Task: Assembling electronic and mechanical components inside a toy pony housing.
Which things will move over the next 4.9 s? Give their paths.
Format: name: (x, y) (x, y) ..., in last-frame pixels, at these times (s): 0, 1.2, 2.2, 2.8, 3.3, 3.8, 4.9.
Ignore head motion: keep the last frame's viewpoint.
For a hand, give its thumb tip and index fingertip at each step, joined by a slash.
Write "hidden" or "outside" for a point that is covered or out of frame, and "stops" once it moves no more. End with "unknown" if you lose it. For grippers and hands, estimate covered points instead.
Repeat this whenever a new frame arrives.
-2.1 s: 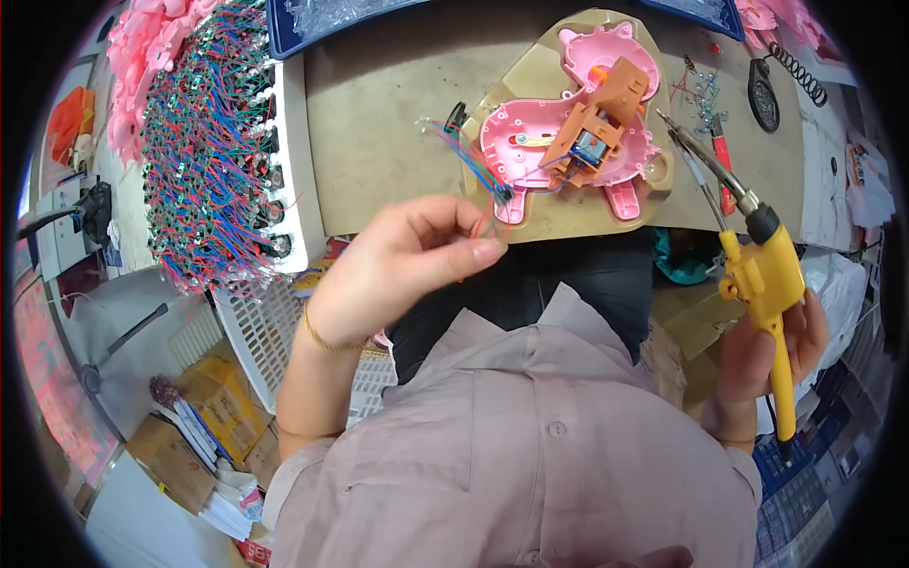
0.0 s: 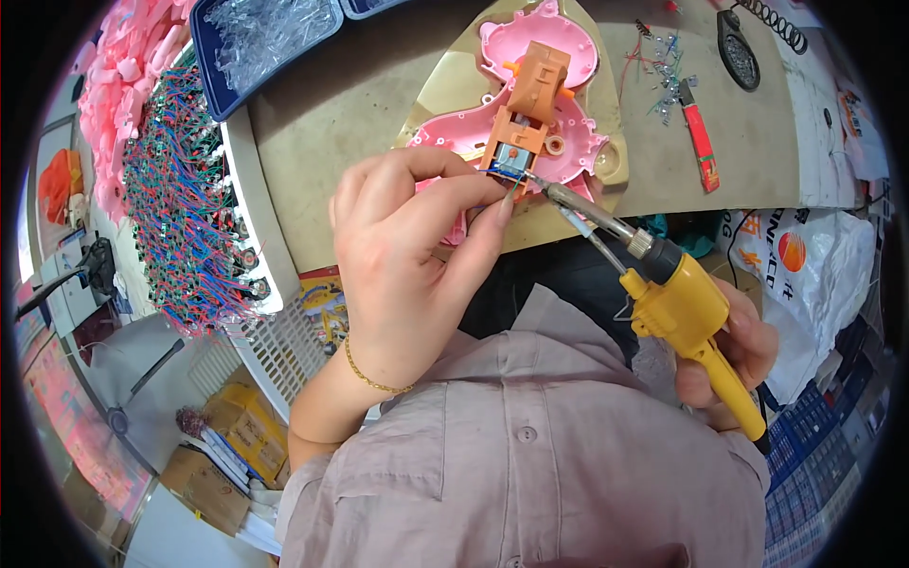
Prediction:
yellow soldering gun: (679, 302) (683, 308) (794, 234) (745, 232) (708, 258) (682, 275) (854, 180)
orange motor gearbox: (525, 111) (525, 111) (519, 119) (498, 121) (499, 119) (500, 117) (477, 133)
wire harness with speaker, circuit board and LEDs: (500, 176) (500, 179) hidden (458, 203) (456, 202) (457, 202) hidden
left hand: (488, 211)/(485, 198) (483, 208)/(483, 196) (505, 92)/(502, 75) (519, 177)/(507, 174) (519, 182)/(504, 181) (513, 184)/(503, 177) (498, 195)/(488, 188)
right hand: (703, 359)/(739, 252) (657, 379)/(730, 290) (792, 273)/(817, 238) (750, 343)/(775, 248) (684, 350)/(762, 279) (685, 340)/(703, 257) (839, 229)/(859, 195)

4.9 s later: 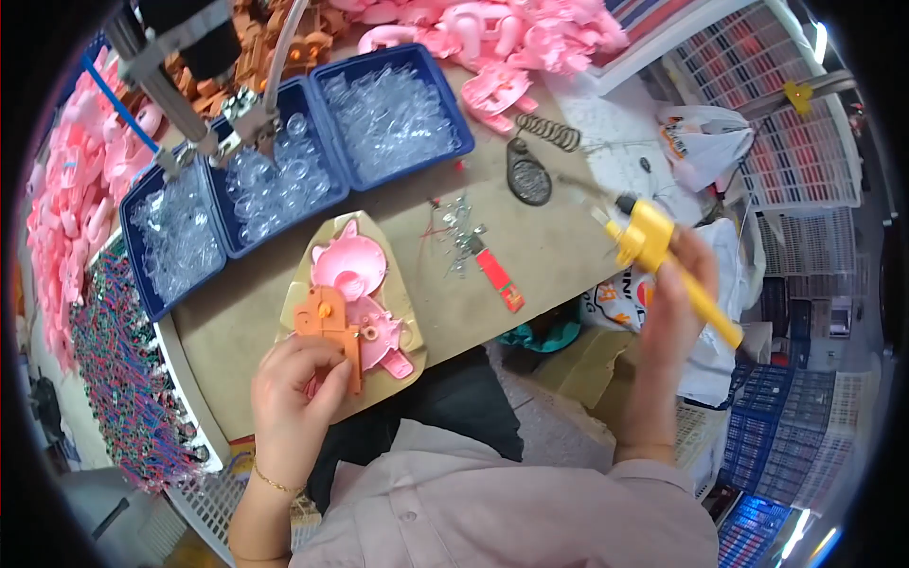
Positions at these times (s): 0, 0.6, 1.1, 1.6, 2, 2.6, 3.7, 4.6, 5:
yellow soldering gun: (646, 236) (614, 164) stops
orange motor gearbox: (330, 325) (341, 325) (292, 238) (336, 338) (363, 388) stops
wire harness with speaker, circuit board and LEDs: hidden (317, 411) (215, 297) (284, 319) (287, 308) (295, 301) (299, 282) (309, 296) (297, 302)
left hand: (348, 367)/(342, 363) (289, 384)/(280, 356) (171, 301)/(173, 280) (310, 377)/(272, 347) (296, 363)/(276, 346) (314, 384)/(304, 357) (290, 316)/(285, 301) (312, 307)/(321, 288) (293, 304)/(292, 286)
right hand: (650, 280)/(669, 236) (428, 278)/(413, 263) (336, 195)/(336, 173) (318, 363)/(281, 341) (345, 356)/(320, 338) (345, 351)/(330, 340) (296, 303)/(307, 287) (289, 256)/(276, 240) (399, 326)/(399, 312)

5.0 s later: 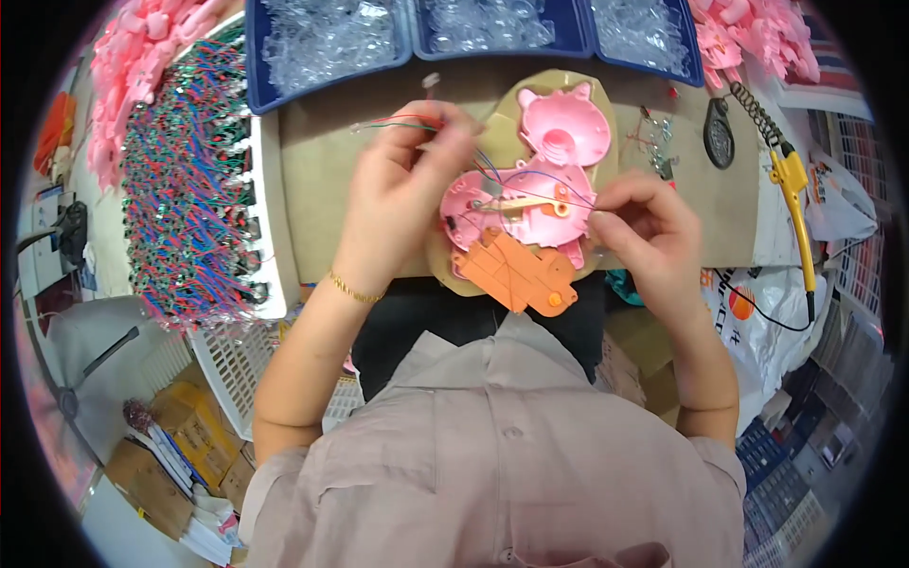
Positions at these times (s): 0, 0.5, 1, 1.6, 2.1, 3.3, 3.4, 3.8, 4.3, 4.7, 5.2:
orange motor gearbox: (517, 273) (517, 273) (517, 273) (517, 273) (517, 273) (524, 224) (519, 221) (513, 214) (520, 223) stops
wire harness with speaker, circuit board and LEDs: (469, 151) (498, 151) (516, 164) (518, 160) (517, 166) (458, 155) (456, 157) (456, 157) (456, 157) (462, 137) (519, 166)
left hand: (484, 148)/(480, 129) (496, 181)/(503, 147) (499, 173)/(499, 157) (504, 170)/(498, 155) (503, 173)/(498, 157) (434, 146)/(440, 124) (432, 207)/(421, 166) (441, 272)/(462, 230) (439, 253)/(448, 218) (447, 119)/(437, 113) (477, 164)/(458, 149)
right hand: (592, 222)/(596, 207) (575, 224)/(571, 208) (527, 216)/(523, 196) (537, 206)/(528, 185) (526, 210)/(519, 188) (566, 254)/(535, 184) (565, 242)/(527, 185) (565, 241)/(520, 173) (565, 251)/(530, 189) stops

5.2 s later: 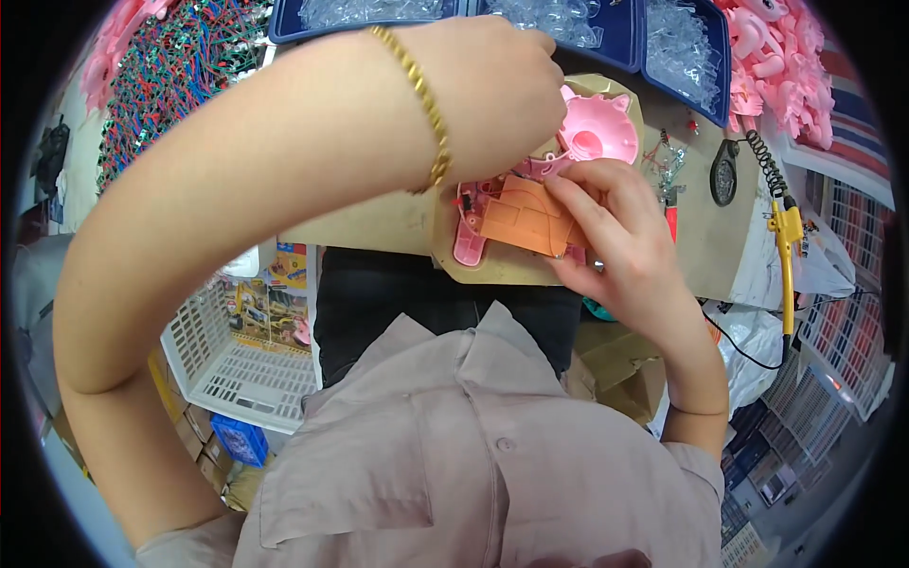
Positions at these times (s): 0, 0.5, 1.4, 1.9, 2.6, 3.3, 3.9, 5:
orange motor gearbox: (534, 216) (535, 212) (563, 199) stops
wire harness with speaker, circuit board and LEDs: (547, 156) (506, 102) (481, 129) (481, 129) (533, 137) (539, 163) (536, 161) (544, 198)
left hand: (506, 144)/(491, 124) (473, 165)/(493, 139) (524, 236)/(556, 192) (527, 231)/(551, 194) (527, 160)/(514, 142) (517, 177)/(516, 166) (523, 171)/(517, 162) (490, 250)/(526, 215)
right hand: (570, 250)/(554, 183) (573, 250)/(556, 174) (578, 250)/(598, 202) (594, 219)/(608, 180) (554, 101)/(529, 64) (608, 176)/(596, 147) (596, 140)/(595, 117) (588, 294)/(592, 269)

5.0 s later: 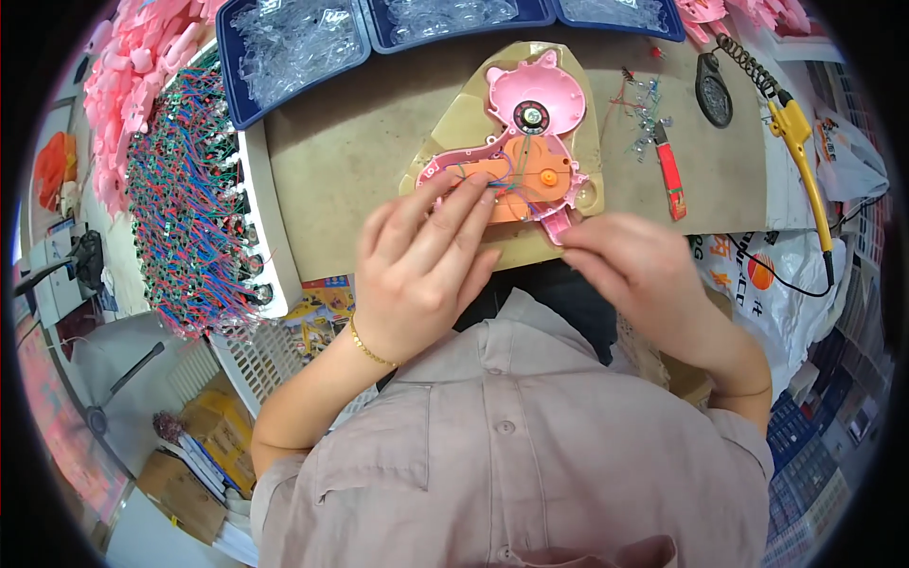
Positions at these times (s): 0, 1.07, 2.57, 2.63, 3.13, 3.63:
wire harness with speaker, circuit board and LEDs: (497, 182) (480, 189) (480, 188) (483, 188) (487, 185) (483, 192)
left hand: (468, 245)/(486, 204) (478, 243)/(497, 213) (504, 242)/(515, 222) (505, 243)/(518, 221) (510, 245)/(536, 213) (509, 272)/(548, 238)
right hand: (575, 262)/(571, 235) (611, 229)/(614, 219) (588, 173)/(577, 154) (588, 178)/(579, 159) (589, 180)/(586, 160) outside

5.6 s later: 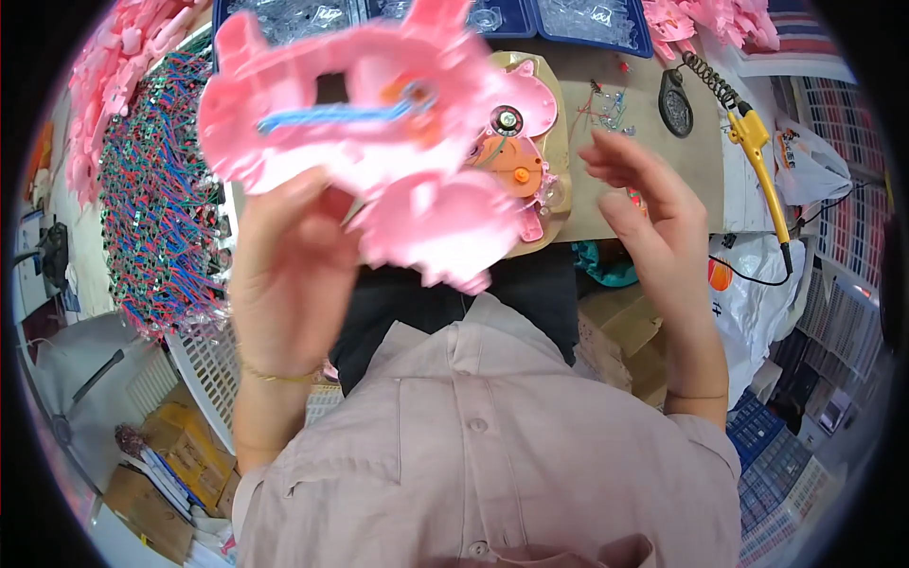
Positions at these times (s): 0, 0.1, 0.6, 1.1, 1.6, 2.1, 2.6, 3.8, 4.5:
wire harness with speaker, circuit board and LEDs: (498, 146) (498, 146) (498, 146) (498, 146) (496, 191) (506, 197) (486, 177) (446, 188) hidden
pink pony shell half with blue linkage: (362, 128) (411, 86) (280, 173) (370, 162) (425, 153) (429, 151) (414, 150) (430, 163) (562, 170)
left hand: (275, 199)/(296, 161) (405, 168)/(407, 70) (293, 284)/(332, 163) (372, 191)/(377, 151) (427, 176)/(434, 140) (429, 177)/(436, 145) (423, 184)/(419, 149) (446, 209)/(421, 174) (478, 185)/(519, 142)
right hand: (573, 206)/(570, 161) (573, 165)/(549, 98) (578, 174)/(567, 158) (579, 220)/(574, 195) (541, 245)/(547, 212) (542, 221)/(542, 198) (513, 202)/(502, 188) (469, 196)/(479, 184) (525, 215)/(475, 119)

